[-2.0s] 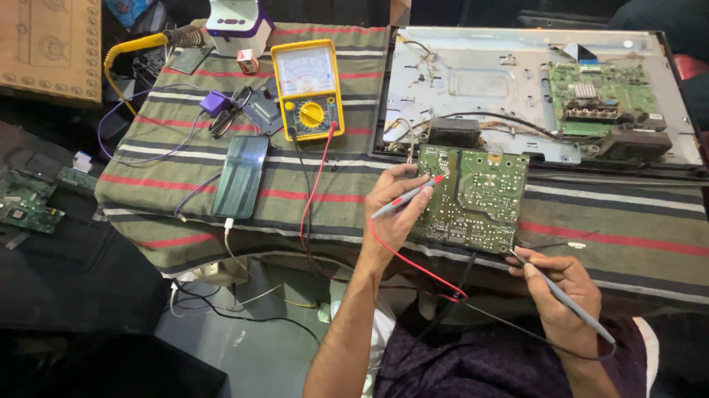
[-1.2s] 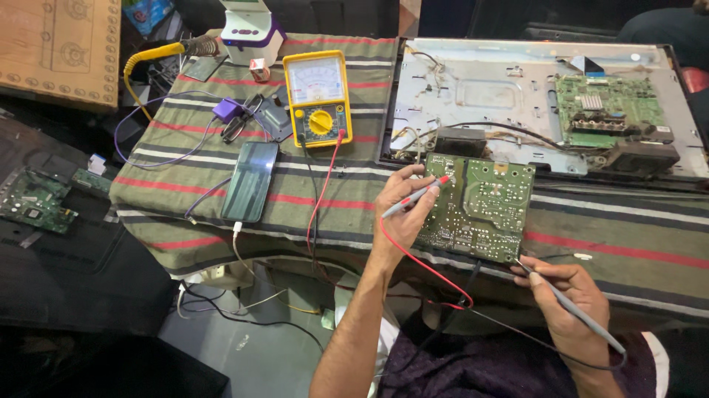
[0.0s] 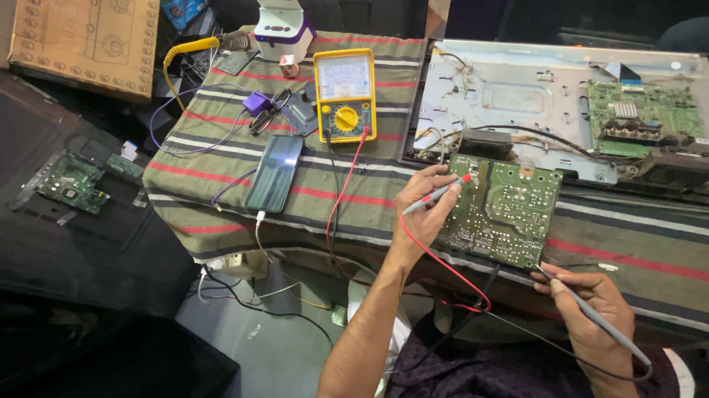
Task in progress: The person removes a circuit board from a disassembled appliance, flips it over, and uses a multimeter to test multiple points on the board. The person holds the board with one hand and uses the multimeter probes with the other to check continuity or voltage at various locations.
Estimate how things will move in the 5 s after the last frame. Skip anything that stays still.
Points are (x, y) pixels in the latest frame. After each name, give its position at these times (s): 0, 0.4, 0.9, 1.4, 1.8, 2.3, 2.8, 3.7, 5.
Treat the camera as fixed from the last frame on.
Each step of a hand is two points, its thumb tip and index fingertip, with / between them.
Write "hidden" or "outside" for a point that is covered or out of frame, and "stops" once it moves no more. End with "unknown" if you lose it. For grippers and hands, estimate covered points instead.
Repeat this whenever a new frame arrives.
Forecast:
left hand: (455, 189)/(455, 176) (453, 188)/(452, 177) (454, 186)/(453, 174) (456, 184)/(455, 174) (452, 186)/(451, 176) (451, 188)/(450, 177) (446, 178)/(446, 172) (449, 180)/(450, 172) (449, 194)/(449, 187)

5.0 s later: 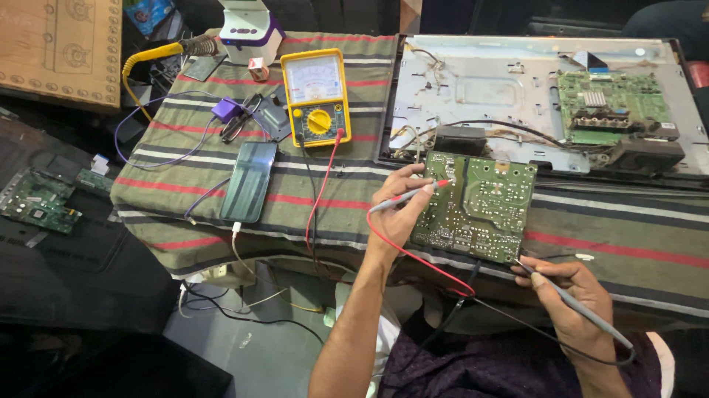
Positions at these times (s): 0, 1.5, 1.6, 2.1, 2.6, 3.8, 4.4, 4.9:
grey multimeter probe with red tip: (405, 197) (406, 197) (403, 201) (399, 233) (400, 235) (407, 232) (408, 233) (404, 223)
left hand: (429, 189)/(429, 182) (430, 192)/(432, 185) (426, 196)/(428, 189) (422, 227)/(423, 215) (424, 231)/(424, 218) (430, 230)/(429, 217) (432, 230)/(431, 218) (427, 220)/(427, 208)

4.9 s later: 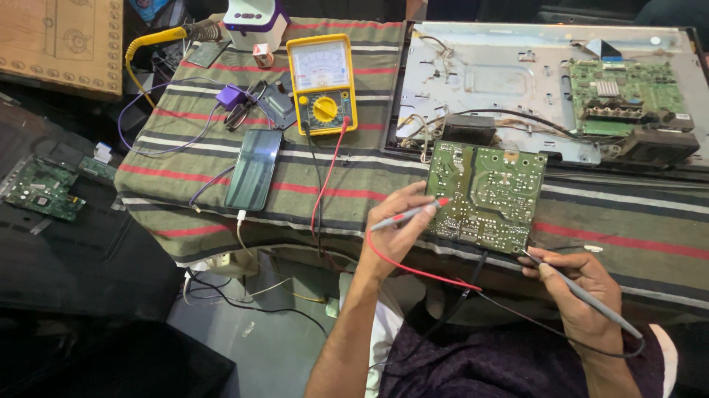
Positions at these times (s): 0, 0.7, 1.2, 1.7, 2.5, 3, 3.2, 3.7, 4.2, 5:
grey multimeter probe with red tip: (408, 214) (412, 202) (413, 202) (413, 201) (411, 202) (411, 202) (412, 203) (416, 202) (404, 246) (400, 241)
left hand: (431, 212)/(432, 199) (435, 197)/(435, 185) (436, 197)/(436, 185) (437, 194)/(436, 184) (434, 197)/(434, 186) (434, 198)/(435, 185) (434, 197)/(435, 186) (438, 196)/(438, 185) (427, 240)/(426, 222) (423, 232)/(418, 218)

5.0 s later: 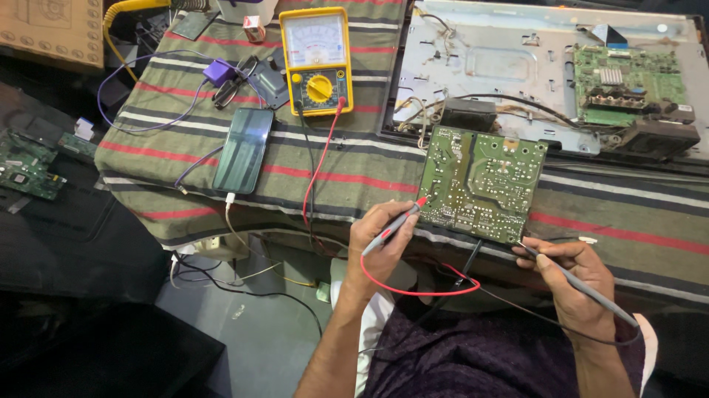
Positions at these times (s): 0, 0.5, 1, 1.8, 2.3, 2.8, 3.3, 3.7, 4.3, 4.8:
grey multimeter probe with red tip: (392, 228) (397, 215) (398, 215) (401, 213) (397, 209) stops

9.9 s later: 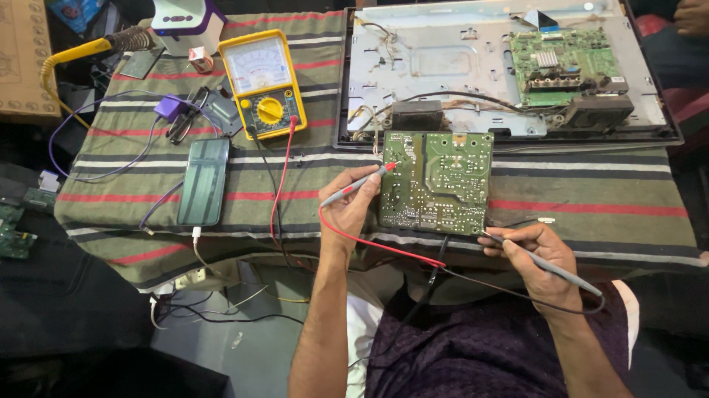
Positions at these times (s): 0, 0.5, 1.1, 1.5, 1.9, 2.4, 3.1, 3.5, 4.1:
grey multimeter probe with red tip: (357, 185) (354, 186) (354, 187) (355, 189) (355, 188) (357, 187) (363, 244) (376, 245) (396, 271)
left hand: (375, 177)/(377, 168) (373, 178)/(375, 170) (373, 178)/(375, 170) (373, 179)/(376, 172) (373, 180)/(376, 171) (376, 179)/(377, 170) (378, 229)/(374, 216) (391, 232)/(386, 221) (410, 256)/(406, 248)

